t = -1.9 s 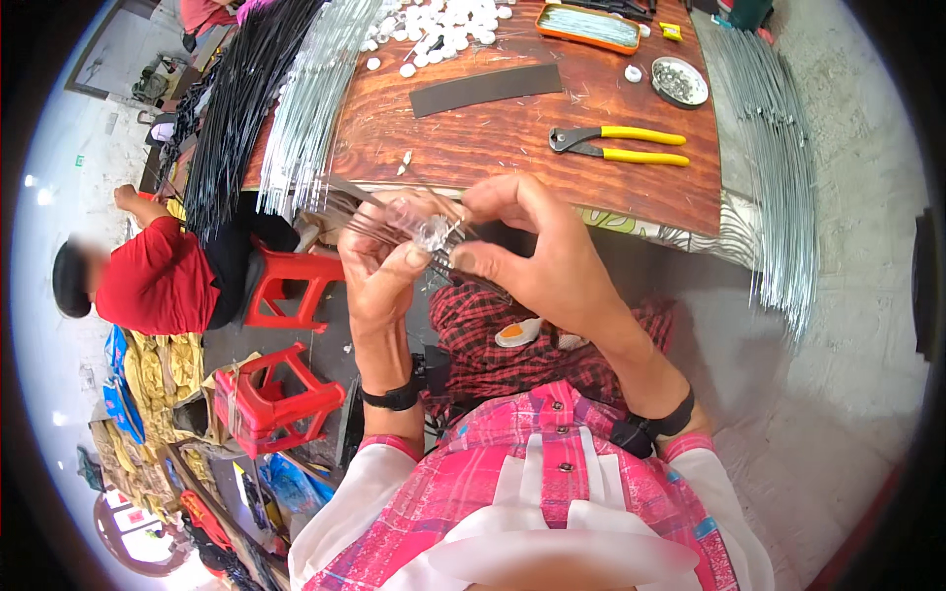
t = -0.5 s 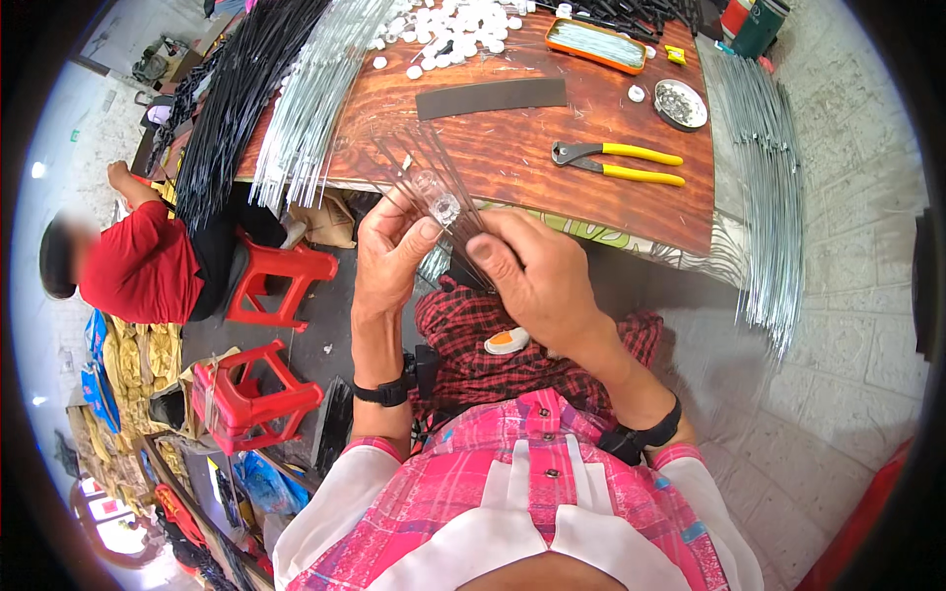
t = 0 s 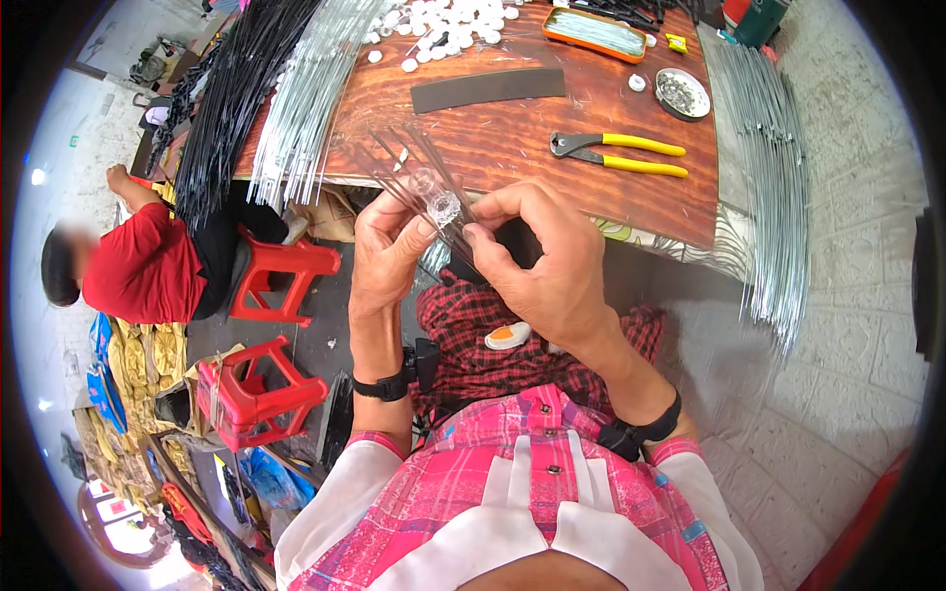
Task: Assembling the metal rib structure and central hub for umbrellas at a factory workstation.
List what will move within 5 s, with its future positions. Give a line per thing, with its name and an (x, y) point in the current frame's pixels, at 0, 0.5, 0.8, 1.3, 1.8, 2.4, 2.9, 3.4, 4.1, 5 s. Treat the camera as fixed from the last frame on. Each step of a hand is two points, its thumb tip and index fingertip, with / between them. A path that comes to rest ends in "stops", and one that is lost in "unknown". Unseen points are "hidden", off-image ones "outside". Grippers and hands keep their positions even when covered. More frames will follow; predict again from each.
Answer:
umbrella rib bundle with clear plastic hub: (443, 211) (436, 217) (436, 229) (439, 208) (481, 216) (467, 226) (450, 212) (454, 219) (453, 214) (452, 210)
left hand: (435, 222)/(440, 180) (425, 234)/(436, 200) (427, 242)/(439, 208) (427, 215)/(434, 188) (469, 226)/(479, 196) (461, 241)/(476, 204) (447, 233)/(452, 188) (446, 234)/(454, 192) (447, 231)/(453, 186) (447, 227)/(449, 184)
right hand: (480, 233)/(494, 213) (482, 236)/(491, 231) (484, 251)/(489, 244) (485, 222)/(503, 222) (523, 241)/(537, 233) (518, 238)/(528, 229) (494, 239)/(512, 232) (498, 254)/(503, 236) (497, 252)/(501, 234) (499, 234)/(511, 230)

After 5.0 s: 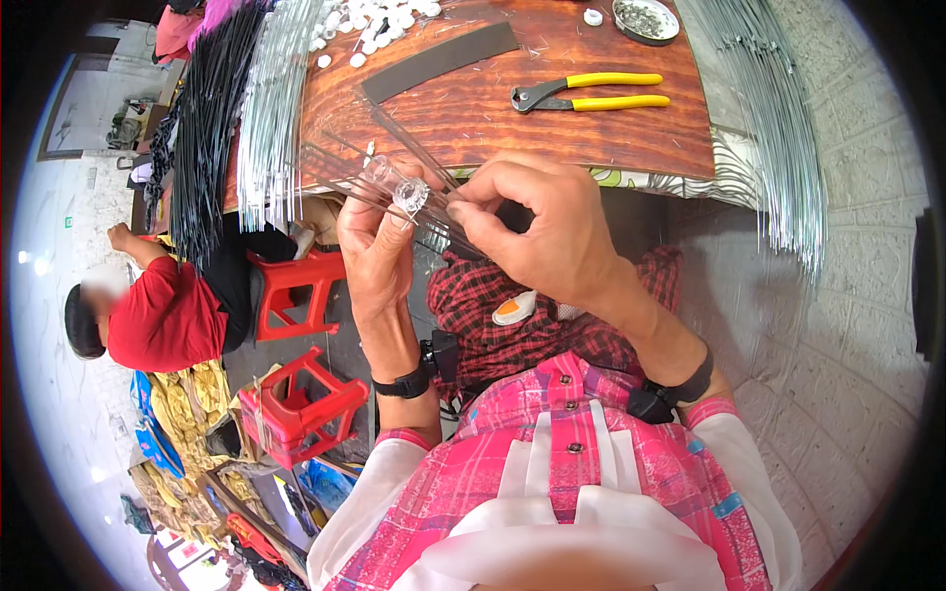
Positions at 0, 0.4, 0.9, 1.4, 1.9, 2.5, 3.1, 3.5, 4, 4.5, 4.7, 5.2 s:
umbrella rib bundle with clear plastic hub: (411, 197) (419, 190) (419, 188) (421, 195) (418, 193) (428, 182) (430, 173) (422, 215) (466, 154) (490, 167) (461, 165) (456, 166)
left hand: (409, 216)/(406, 170) (417, 206)/(405, 164) (420, 204)/(406, 167) (433, 215)/(405, 177) (432, 214)/(410, 161) (440, 195)/(415, 151) (441, 186)/(420, 148) (441, 229)/(408, 175) (463, 168)/(400, 120) (471, 186)/(512, 160) (455, 184)/(489, 166) (479, 176)/(489, 165)
right hand: (465, 210)/(478, 203) (466, 205)/(480, 201) (476, 216)/(485, 210) (477, 221)/(481, 205) (467, 215)/(478, 195) (469, 200)/(476, 184) (467, 175)/(474, 173) (451, 210)/(416, 175) (500, 162)/(469, 166) (502, 179)/(480, 165) (489, 177)/(479, 166) (487, 194)/(495, 141)

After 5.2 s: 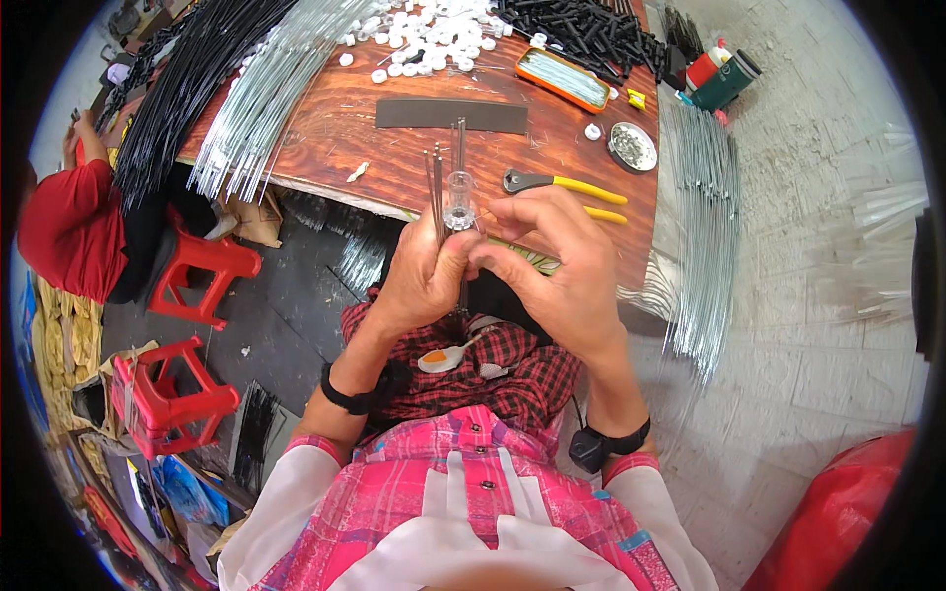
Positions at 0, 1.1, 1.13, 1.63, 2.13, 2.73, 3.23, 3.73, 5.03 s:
umbrella rib bundle with clear plastic hub: (458, 219) (470, 228) (471, 226) (498, 231) (470, 212) (436, 213) (451, 220) (452, 217) (454, 230)
yellow-handled end-cutting pliers: (557, 188) (557, 188) (557, 188) (557, 188) (557, 188) (590, 201) (544, 256) (544, 251) (541, 298)
left hand: (474, 234)/(477, 227) (483, 239)/(490, 186) (480, 236)/(488, 186) (511, 250)/(518, 226) (493, 230)/(507, 196) (452, 227)/(474, 174) (463, 234)/(492, 211) (465, 233)/(490, 213) (466, 248)/(483, 216)
right hand: (484, 253)/(506, 212) (510, 251)/(509, 238) (511, 252)/(511, 234) (541, 240)/(544, 243) (568, 208)/(572, 214) (594, 212)/(578, 230) (547, 283)/(554, 272) (545, 285)/(565, 259) (558, 296)/(548, 331)

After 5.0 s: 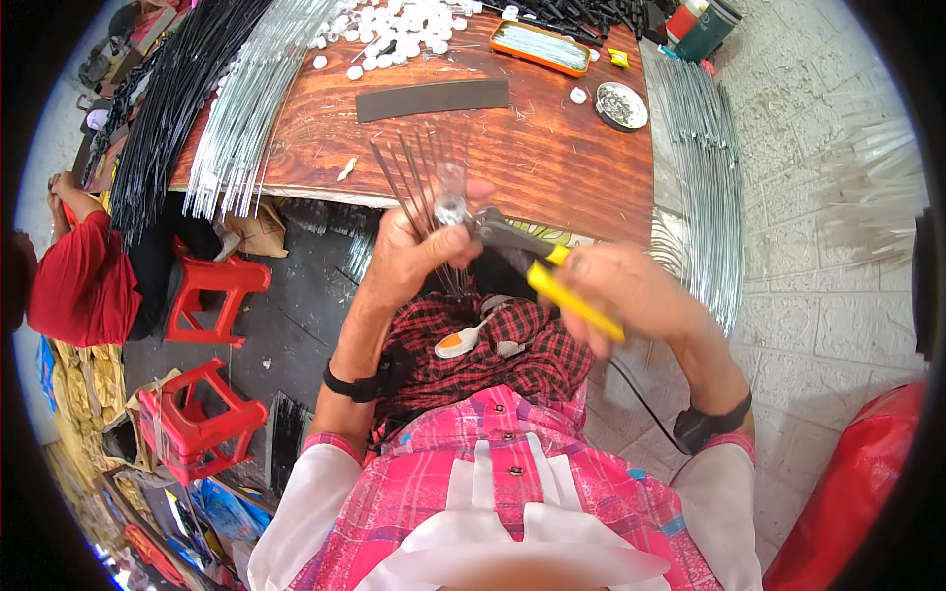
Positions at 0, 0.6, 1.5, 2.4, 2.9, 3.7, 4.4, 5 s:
umbrella rib bundle with clear plastic hub: (449, 213) (459, 210) (454, 206) (470, 223) (455, 217) (443, 199) (450, 206) (447, 188)
yellow-handled end-cutting pliers: (548, 270) (553, 274) (547, 264) (561, 277) (535, 281) (546, 263) (559, 244) (639, 108)
left hand: (463, 229)/(479, 195) (474, 232)/(492, 195) (467, 226)/(490, 196) (482, 242)/(497, 205) (458, 230)/(488, 194) (443, 211)/(482, 172) (459, 222)/(491, 200) (452, 206)/(487, 188)
right hand: (564, 267)/(559, 304) (579, 251)/(564, 331) (568, 260)/(553, 297) (585, 300)/(541, 278) (539, 293)/(503, 295) (546, 276)/(535, 281) (570, 268)/(569, 271) (638, 123)/(646, 121)

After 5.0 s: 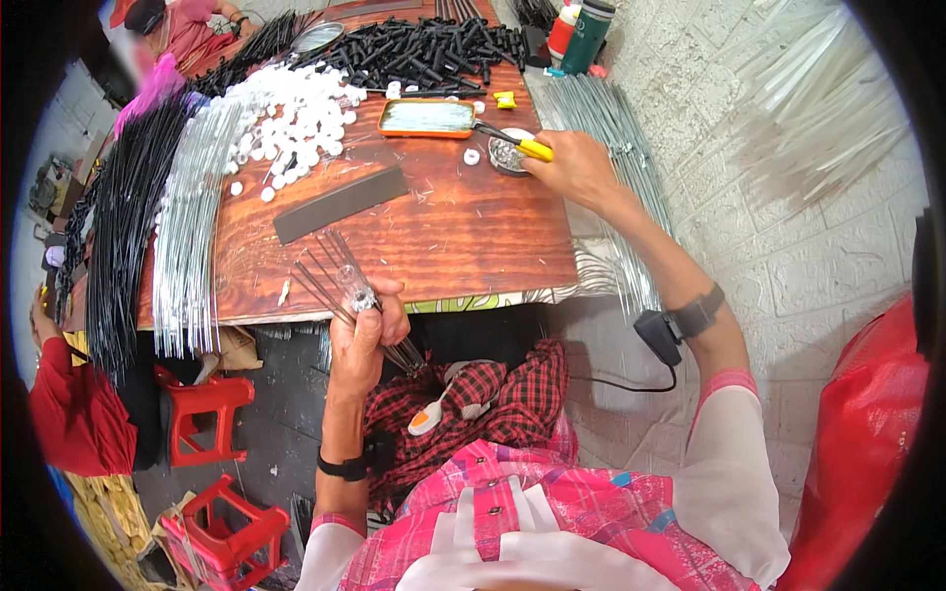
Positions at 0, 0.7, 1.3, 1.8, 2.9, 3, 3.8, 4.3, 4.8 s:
umbrella rib bundle with clear plastic hub: (361, 300) (352, 283) (366, 314) (357, 337) (360, 321) (360, 316) (352, 304) (356, 297) (359, 291)
yellow-handled end-cutting pliers: (526, 146) (518, 130) (428, 327) (432, 376) (459, 308) (445, 309) (440, 285) (422, 321) (447, 261)
left hand: (367, 316)/(397, 285) (359, 294)/(384, 272) (401, 311)/(404, 307) (395, 347)/(397, 342) (399, 319)/(403, 322) (402, 319)/(402, 323) (396, 311)/(386, 315) (389, 294)/(382, 297) (394, 294)/(401, 293)
right hand: (528, 162)/(537, 156) (515, 146)/(524, 140) (433, 315)/(426, 293) (425, 359)/(424, 339) (423, 323)/(423, 308) (424, 324)/(423, 308) (414, 316)/(413, 300) (407, 308)/(403, 293) (414, 285)/(411, 287)

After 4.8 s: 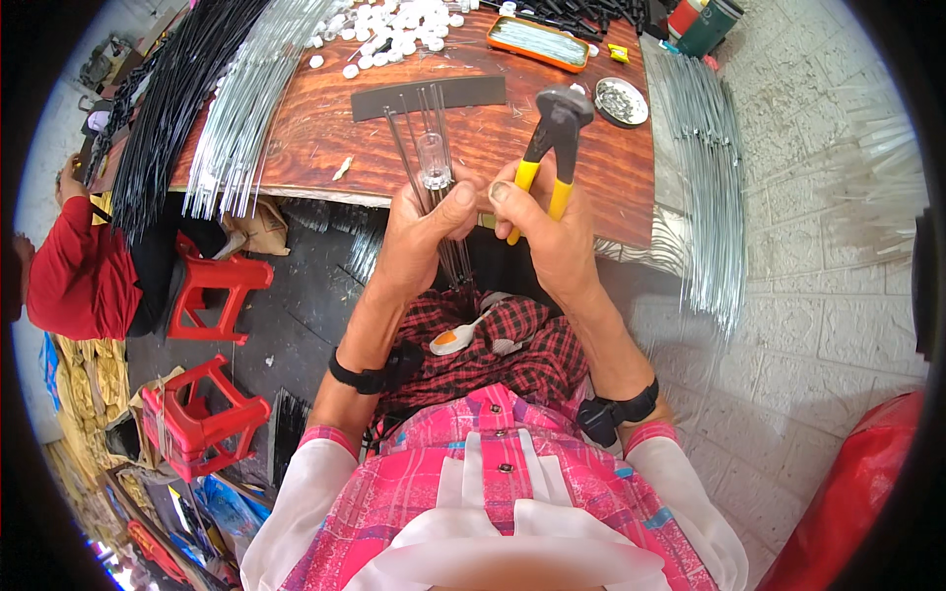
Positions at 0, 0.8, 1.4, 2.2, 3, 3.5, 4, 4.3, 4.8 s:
umbrella rib bundle with clear plastic hub: (436, 179) (457, 185) (457, 184) (459, 187) (451, 196) stops
yellow-handled end-cutting pliers: (542, 174) (535, 166) (535, 166) (528, 167) (548, 235) (548, 233) (551, 233) (556, 230) (551, 236)
left hand: (475, 192)/(478, 196) (482, 197)/(487, 154) (480, 201)/(487, 159) (474, 203)/(495, 162) (463, 207)/(493, 184) (462, 204)/(493, 188) (474, 204)/(495, 186) (483, 206)/(494, 188) (478, 210)/(482, 222)
right hand: (501, 188)/(494, 191) (491, 180)/(485, 185) (490, 181)/(484, 186) (488, 192)/(482, 180) (546, 252)/(544, 254) (547, 261)/(543, 243) (552, 256)/(545, 252) (581, 231)/(575, 226) (551, 254)/(537, 254)

